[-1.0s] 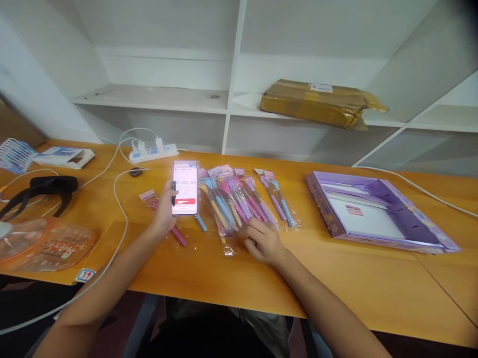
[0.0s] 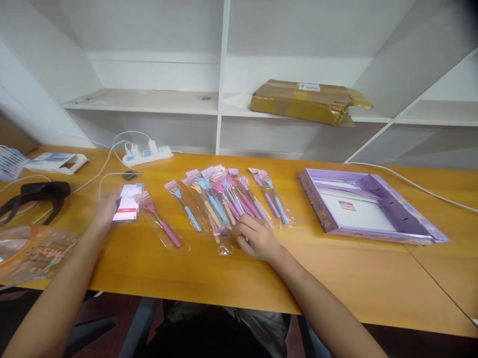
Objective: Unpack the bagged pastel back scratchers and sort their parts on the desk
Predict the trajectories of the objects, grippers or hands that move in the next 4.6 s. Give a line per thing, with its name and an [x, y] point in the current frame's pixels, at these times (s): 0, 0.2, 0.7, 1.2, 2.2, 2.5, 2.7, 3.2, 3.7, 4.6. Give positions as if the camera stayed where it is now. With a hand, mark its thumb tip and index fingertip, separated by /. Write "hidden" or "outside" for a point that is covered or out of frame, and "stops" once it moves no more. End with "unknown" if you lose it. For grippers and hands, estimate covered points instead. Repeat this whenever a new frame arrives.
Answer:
pile of bagged back scratchers: [224, 200] [224, 200] [224, 203] [232, 199] [189, 181] [185, 178] [186, 180] [181, 180] stops
blue back scratcher: [275, 198] [275, 198] [271, 195] [273, 199] [215, 180] [211, 179] [207, 190] [214, 192] [221, 213] [214, 258]
purple back scratcher: [267, 195] [267, 195] hidden hidden hidden hidden [201, 185] [211, 178] stops
blue handle grip: [282, 211] [282, 211] hidden hidden hidden hidden [204, 199] [211, 202] [222, 239] [203, 278]
clear plastic bag: [279, 204] [279, 204] hidden hidden hidden hidden hidden [213, 195] [218, 226] [207, 263]
pink label card: [262, 174] [262, 174] [265, 177] [267, 179] [217, 164] [214, 163] [213, 161] [219, 166] [220, 174] [233, 217]
right hand: [243, 230]/[236, 234] [242, 230]/[235, 233] [254, 205]/[256, 189] [260, 201]/[264, 195] [188, 192]/[202, 174] [185, 183]/[197, 169] [201, 179]/[205, 167] [213, 196]/[223, 183] [215, 221]/[219, 198] [238, 212]/[236, 213]

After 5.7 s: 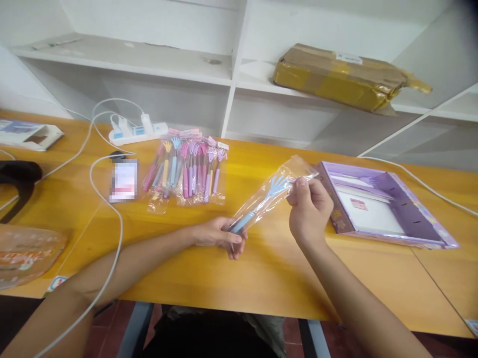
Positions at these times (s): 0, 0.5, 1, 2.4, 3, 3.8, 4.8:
blue back scratcher: [256, 210] [252, 224] [249, 209] [268, 219] [306, 188] [289, 184] [288, 188]
purple back scratcher: [218, 168] [218, 168] [218, 168] [218, 168] [218, 168] [220, 166] [209, 254]
blue handle grip: [238, 227] [230, 235] [229, 228] [234, 212] [256, 199] [280, 184] [280, 184]
purple handle grip: [216, 182] [216, 182] [216, 182] [216, 182] [216, 182] hidden [186, 274]
clear plastic bag: [273, 191] [295, 186] [307, 184] [322, 195] stops
pink label card: hidden hidden hidden [227, 145] [227, 145] [227, 145] [246, 213]
left hand: [243, 242]/[243, 239] [247, 249]/[243, 248] [240, 222]/[245, 228] [231, 216]/[219, 218] [234, 193]/[244, 185] [224, 177]/[221, 168] [236, 231]/[235, 216]

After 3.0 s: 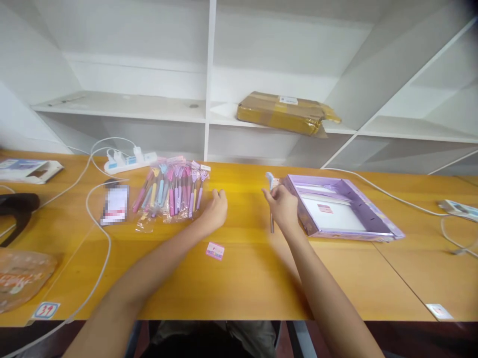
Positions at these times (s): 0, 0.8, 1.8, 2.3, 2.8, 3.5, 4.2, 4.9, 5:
blue back scratcher: [271, 199] [257, 197] [251, 198] stops
purple back scratcher: [201, 188] [201, 186] [189, 262] [188, 259] [189, 254] [214, 236] [211, 230] [230, 241] [232, 242]
blue handle grip: [227, 213] [248, 198] stops
purple handle grip: [199, 200] hidden [173, 278] [173, 272] [174, 267] [192, 249] [187, 250] [188, 225] [189, 221]
clear plastic bag: hidden hidden [189, 257] [187, 252] [187, 245] [247, 196] [282, 201] stops
pink label card: [205, 168] [206, 169] [219, 224] [225, 219] [214, 249] stops
left hand: [215, 208]/[223, 201] [207, 195]/[204, 188] [214, 240]/[216, 228] [213, 240]/[217, 230] [213, 235]/[212, 231] [216, 249]/[219, 255] [210, 244]/[217, 247] [210, 246]/[211, 250] [211, 246]/[211, 250]
right hand: [264, 191]/[271, 199] [244, 206]/[242, 206] [228, 224]/[224, 217] [233, 215]/[233, 220] [219, 237]/[218, 231] [258, 199]/[256, 204] [284, 189]/[286, 186] [215, 238]/[229, 254] [217, 238]/[231, 255]

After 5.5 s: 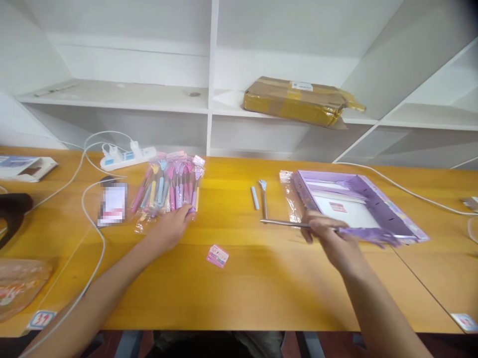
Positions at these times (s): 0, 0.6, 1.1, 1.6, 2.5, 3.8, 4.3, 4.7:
purple back scratcher: [329, 229] [268, 195] [266, 198] [261, 198] stops
purple back scratcher: [186, 187] [186, 187] [184, 180] [210, 207] [188, 271] [188, 270] [220, 252] [221, 248]
purple handle grip: [191, 211] [250, 205] stops
purple handle grip: hidden hidden hidden hidden [160, 298] [161, 289] [191, 276] [187, 274]
clear plastic bag: hidden hidden hidden [208, 211] [182, 276] [193, 265] [242, 230] [313, 176]
pink label card: hidden hidden hidden [223, 181] [218, 228] [218, 251] stops
left hand: [190, 214]/[191, 215] [232, 202]/[231, 191] [196, 195]/[193, 185] [206, 226]/[215, 227] [211, 253]/[219, 233] [213, 258]/[219, 244] [215, 271]/[220, 270] [208, 270]/[219, 268]
right hand: [303, 221]/[311, 241] [267, 194]/[268, 195] [269, 193]/[268, 191] [246, 205]/[247, 198] [220, 236]/[220, 224] [224, 233]/[223, 239] [260, 209]/[258, 215] [304, 167]/[306, 171]

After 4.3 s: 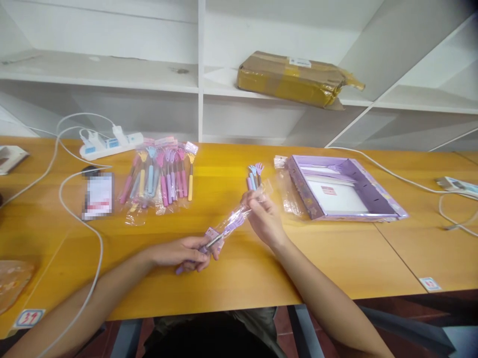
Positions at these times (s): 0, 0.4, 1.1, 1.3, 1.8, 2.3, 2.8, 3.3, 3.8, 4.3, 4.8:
purple back scratcher: [216, 240] [217, 236] [215, 217] [236, 246] [249, 261] [345, 212] [251, 181] [242, 174] [243, 179] stops
yellow back scratcher: [191, 175] [191, 175] [191, 175] [191, 175] [191, 175] [191, 175] [191, 175] [191, 175] [189, 169] [186, 165] [187, 249]
purple handle grip: [187, 266] [183, 263] [196, 235] [196, 227] [196, 211] [196, 197] [221, 184] stops
yellow handle grip: [190, 188] [190, 188] [190, 188] [190, 188] [190, 188] [190, 188] [190, 188] [190, 188] [183, 208] [174, 235] [161, 272]
clear plastic bag: [238, 217] [308, 160] [279, 187] stops
clear plastic bag: hidden hidden hidden hidden hidden hidden hidden hidden [187, 180] [184, 172] [184, 261]
pink label card: [191, 148] [191, 148] [191, 148] [191, 148] [191, 148] [191, 148] [191, 148] [191, 148] [190, 151] [199, 140] [228, 209]
left hand: [211, 259]/[217, 257] [205, 258]/[215, 255] [208, 235]/[214, 235] [208, 243]/[208, 245] [213, 252]/[209, 256] [198, 197]/[197, 203] [217, 189]/[217, 178] [220, 185]/[221, 180] [198, 178]/[197, 169] [185, 175]/[185, 163] [212, 232]/[214, 233]
right hand: [256, 194]/[254, 201] [300, 151]/[301, 155] [256, 187]/[258, 191] [208, 248]/[213, 255] [221, 247]/[238, 268] [320, 193]/[327, 208] [251, 180]/[250, 177] [240, 173]/[241, 170] [248, 186]/[246, 181] [250, 196]/[247, 195] [225, 225]/[223, 205]

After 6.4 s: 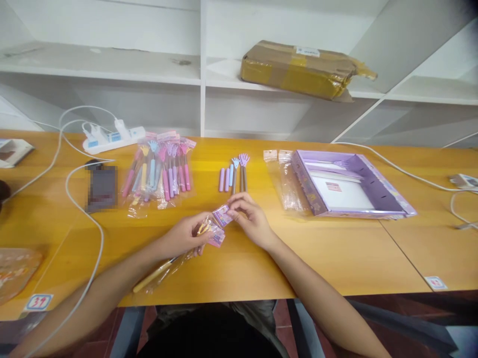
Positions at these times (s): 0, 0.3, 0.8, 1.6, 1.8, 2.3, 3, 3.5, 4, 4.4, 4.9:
yellow back scratcher: [176, 259] [173, 245] [220, 228] [226, 211] [218, 203] [237, 230] [257, 243] [356, 293] [271, 165] [243, 175] [245, 176]
yellow handle grip: [150, 278] [153, 269] [203, 242] [208, 225] [205, 221] [212, 228] [221, 236] [201, 227] [212, 196] [219, 178] [219, 178]
clear plastic bag: [176, 265] [180, 239] [240, 208] [286, 181] [282, 180] [287, 181] stops
pink label card: [223, 216] [220, 226] [212, 238] stops
left hand: [217, 233]/[220, 222] [205, 216]/[200, 209] [219, 250]/[220, 246] [213, 230]/[218, 232] [209, 223]/[210, 228] [206, 230]/[201, 235] [215, 239]/[213, 242] [198, 232]/[195, 236] [204, 183]/[205, 166] [202, 173]/[208, 166] [164, 155]/[155, 147]
right hand: [230, 209]/[231, 213] [226, 217]/[228, 220] [266, 188]/[261, 196] [287, 160]/[286, 162] [284, 166]/[282, 159] [213, 221]/[225, 239] [238, 233]/[256, 250] [317, 268]/[338, 292] [269, 165]/[273, 172] [248, 174]/[247, 173] [251, 177]/[249, 173]

